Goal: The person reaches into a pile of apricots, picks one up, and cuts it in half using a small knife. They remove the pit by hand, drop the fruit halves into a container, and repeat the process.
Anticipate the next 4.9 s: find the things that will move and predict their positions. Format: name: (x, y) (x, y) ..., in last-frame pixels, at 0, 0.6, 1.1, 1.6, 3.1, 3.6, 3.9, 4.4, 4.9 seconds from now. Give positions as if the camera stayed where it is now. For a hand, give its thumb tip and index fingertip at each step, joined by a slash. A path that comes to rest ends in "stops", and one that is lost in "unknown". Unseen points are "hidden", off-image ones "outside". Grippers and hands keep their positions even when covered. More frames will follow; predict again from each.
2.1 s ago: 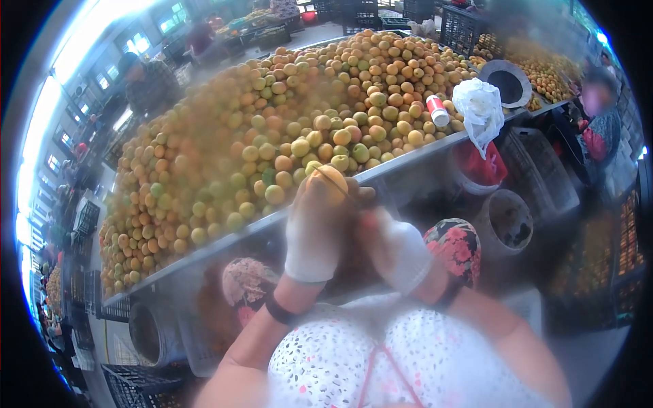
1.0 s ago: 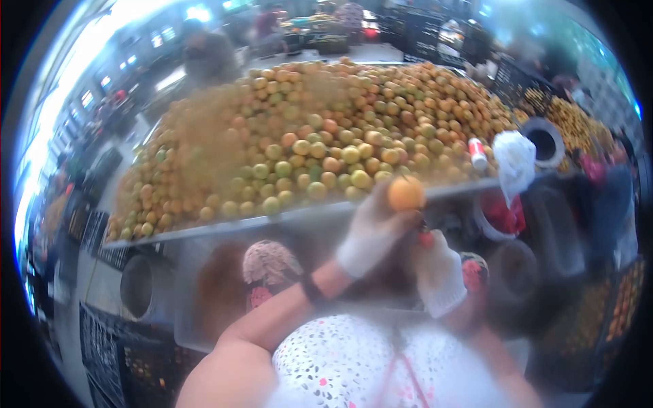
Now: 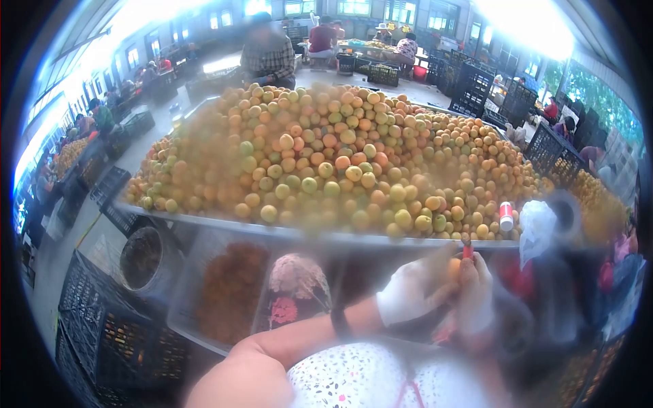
small red-handled knife: (467, 246) (459, 237) (461, 236) (499, 238) (431, 270) (468, 265) (457, 269) (462, 271) (456, 271)
orange apricot: (456, 268) (447, 257) (443, 255) (456, 261) (432, 294) (453, 278) (449, 285) (455, 281) (439, 300)
left hand: (449, 283)/(452, 242) (439, 250)/(454, 245) (447, 253)/(449, 248) (433, 248)/(445, 259) (441, 276)/(442, 288) (449, 268)/(457, 281) (451, 268)/(457, 286) (461, 277)/(465, 282) (447, 289)/(453, 268)
right hand: (465, 260)/(455, 261) (449, 248)/(446, 240) (454, 244)/(452, 239) (484, 249)/(477, 248) (428, 293)/(435, 275) (446, 292)/(454, 266) (438, 296)/(448, 278) (451, 296)/(462, 276) (452, 291)/(460, 281)

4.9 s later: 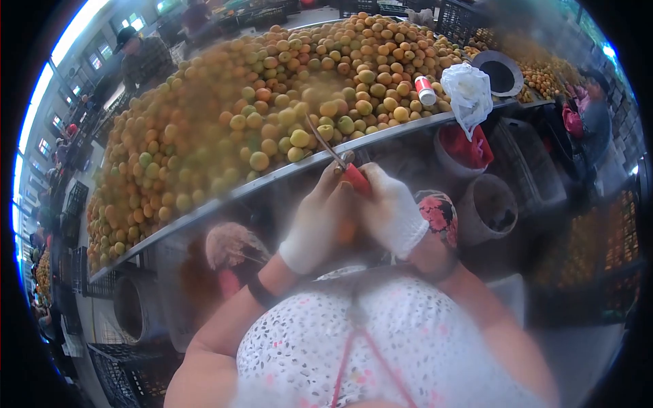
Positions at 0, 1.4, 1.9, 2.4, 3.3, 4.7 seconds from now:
small red-handled knife: (346, 168) (342, 164) (363, 146) (357, 144) (447, 168) (417, 167)
orange apricot: (344, 209) (289, 204) hidden hidden hidden hidden
reddish-orange apricot: hidden hidden hidden (215, 113) (390, 183) (387, 179)
left hand: (344, 193)/(346, 167) (280, 200)/(286, 191) (180, 184)/(176, 174) (224, 119)/(222, 107) (387, 178)/(399, 160) (377, 198)/(385, 155)
right hand: (352, 194)/(357, 177) (331, 191)/(326, 185) (363, 164)/(360, 165) (356, 154)/(354, 159) (455, 189)/(462, 182) (427, 186)/(413, 185)

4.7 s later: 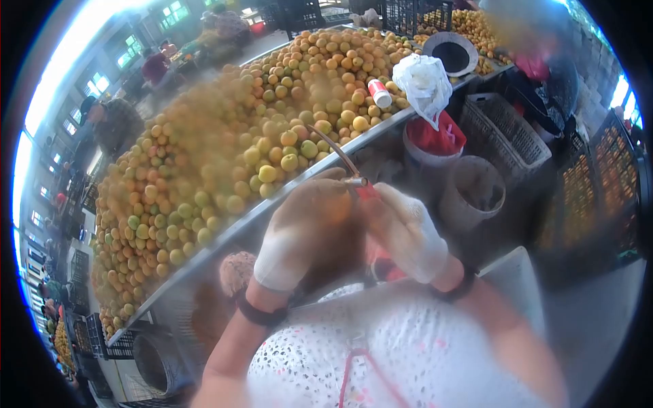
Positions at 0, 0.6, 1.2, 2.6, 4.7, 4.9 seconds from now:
small red-handled knife: (361, 184) (345, 192) (347, 200) (480, 191) (339, 191) (355, 203)
reddish-orange apricot: (335, 204) (322, 200) (331, 195) (431, 180) (323, 177) (321, 179)
left hand: (327, 225)/(330, 180) (326, 229)/(324, 171) (338, 220)/(339, 175) (433, 182)/(429, 165) (331, 181)/(348, 175) (343, 184)/(354, 173)
right hand: (374, 201)/(363, 202) (355, 204)/(349, 218) (347, 214)/(356, 216) (486, 202)/(472, 207) (340, 218)/(344, 199) (353, 239)/(357, 228)

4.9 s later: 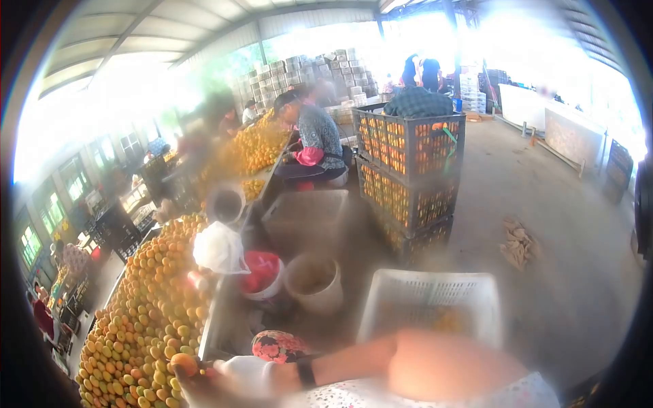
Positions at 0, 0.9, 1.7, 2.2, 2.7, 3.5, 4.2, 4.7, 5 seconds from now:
small red-handled knife: (207, 366) (184, 395) (184, 360) (181, 384) (181, 405) (195, 381) (194, 374) (179, 387) (185, 396)
reddish-orange apricot: (184, 365) hidden (206, 382) (193, 394) outside hidden hidden hidden hidden
yellow apricot: hidden hidden hidden hidden hidden hidden (142, 401) (163, 396) (161, 400)
left hand: (193, 361)/(197, 351) (183, 386)/(207, 352) (226, 389)/(210, 377) (187, 394)/(198, 388) outside unknown
right hand: (221, 383)/(223, 377) (200, 387)/(198, 376) (188, 364)/(197, 373) (192, 391)/(187, 381) outside/(189, 407) (207, 387)/(204, 386) (201, 377)/(199, 377) (186, 393)/(187, 391) (193, 402)/(192, 399)

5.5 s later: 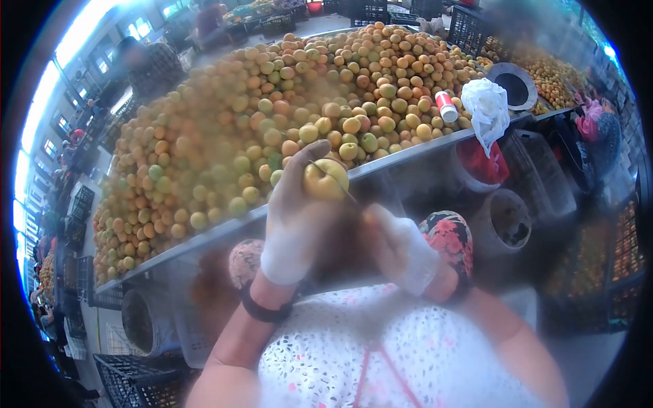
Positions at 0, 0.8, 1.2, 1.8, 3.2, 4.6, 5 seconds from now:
small red-handled knife: (362, 211) (371, 200) (372, 203) (377, 201) (364, 178) (469, 213) (469, 198)
yellow apricot: (325, 180) (349, 171) (354, 175) (370, 172) (365, 219) (365, 213) (368, 221)
left hand: (335, 203)/(326, 148) (336, 164)/(368, 173) (358, 171)/(360, 169) (351, 163)/(389, 185) (354, 193)/(391, 206) (360, 200)/(375, 185) (364, 210)/(381, 191)
right hand: (359, 231)/(364, 225) (367, 214)/(369, 204) (371, 218)/(373, 208) (371, 216)/(373, 208) (363, 201)/(370, 197) (416, 182)/(403, 209) (437, 169)/(428, 209)

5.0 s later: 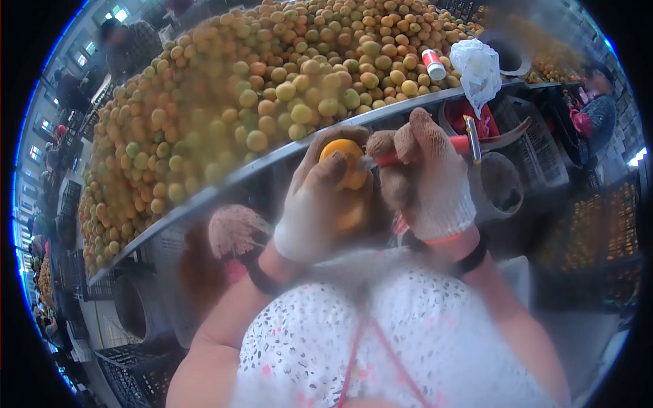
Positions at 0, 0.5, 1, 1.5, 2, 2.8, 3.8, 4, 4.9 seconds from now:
small red-handled knife: (461, 144) (434, 147) (372, 187) (319, 191) (351, 176) (359, 134) (326, 148) (313, 159) (321, 129)
yellow apricot: (344, 171) (343, 177) (331, 171) (236, 198) (190, 213) hidden hidden hidden hidden
orange apricot: hidden hidden hidden hidden hidden (233, 79) (277, 146) (282, 151) (276, 142)
left hand: (338, 158)/(358, 139) (321, 154)/(368, 144) (327, 154)/(341, 147) (224, 181)/(240, 181) (183, 200)/(190, 194) (232, 87)/(234, 72) (266, 138)/(282, 123) (253, 140)/(288, 129) (277, 147)/(286, 118)
right hand: (422, 111)/(413, 156) (402, 123)/(397, 149) (343, 173)/(345, 160) (301, 198)/(297, 166) (339, 190)/(346, 174) (359, 144)/(360, 140) (326, 163)/(326, 167) (315, 179)/(314, 174) (333, 134)/(328, 183)

